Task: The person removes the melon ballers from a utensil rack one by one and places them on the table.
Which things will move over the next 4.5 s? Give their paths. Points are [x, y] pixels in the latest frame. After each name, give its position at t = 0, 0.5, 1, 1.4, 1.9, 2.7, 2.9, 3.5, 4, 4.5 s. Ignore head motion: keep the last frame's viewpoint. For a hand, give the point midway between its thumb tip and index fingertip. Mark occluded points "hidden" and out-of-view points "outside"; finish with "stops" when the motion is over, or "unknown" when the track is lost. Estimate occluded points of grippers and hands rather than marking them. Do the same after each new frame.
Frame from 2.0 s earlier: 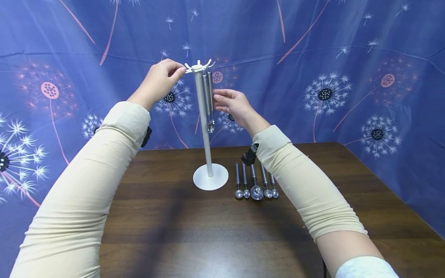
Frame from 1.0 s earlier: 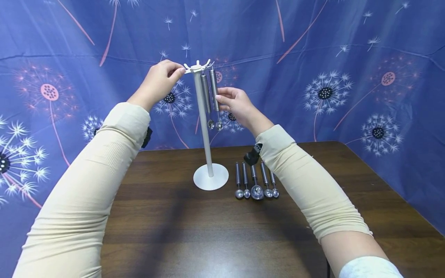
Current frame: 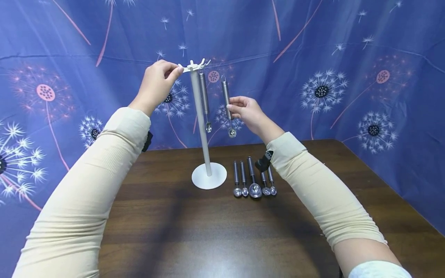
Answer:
steel melon baller with round scoop: [228, 106] [240, 118] [252, 131] [261, 142] [273, 156] [278, 171] [277, 173] stops
right hand: [231, 102] [243, 114] [256, 127] [265, 138] [278, 151] [283, 168] [282, 171] stops

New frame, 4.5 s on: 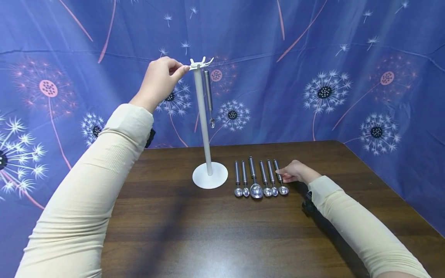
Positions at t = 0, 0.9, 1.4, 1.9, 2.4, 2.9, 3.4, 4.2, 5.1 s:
steel melon baller with small oval scoop: [209, 97] [209, 97] [209, 97] [209, 97] [209, 97] [209, 97] [209, 97] [212, 97] [246, 117]
right hand: [283, 173] [288, 169] [275, 159] [264, 147] [247, 133] [226, 114] [216, 94] [216, 92] [251, 112]

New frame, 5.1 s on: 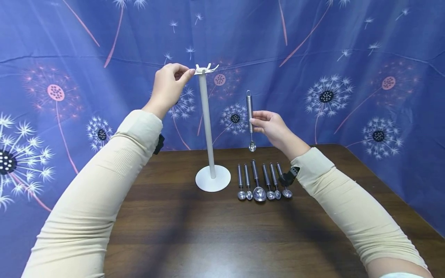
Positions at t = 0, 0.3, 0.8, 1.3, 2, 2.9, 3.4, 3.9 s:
steel melon baller with small oval scoop: [250, 120] [267, 130] [285, 144] [291, 163] [292, 177] stops
right hand: [255, 116] [273, 125] [289, 139] [296, 159] [296, 175] [295, 177] [295, 177] [297, 173]

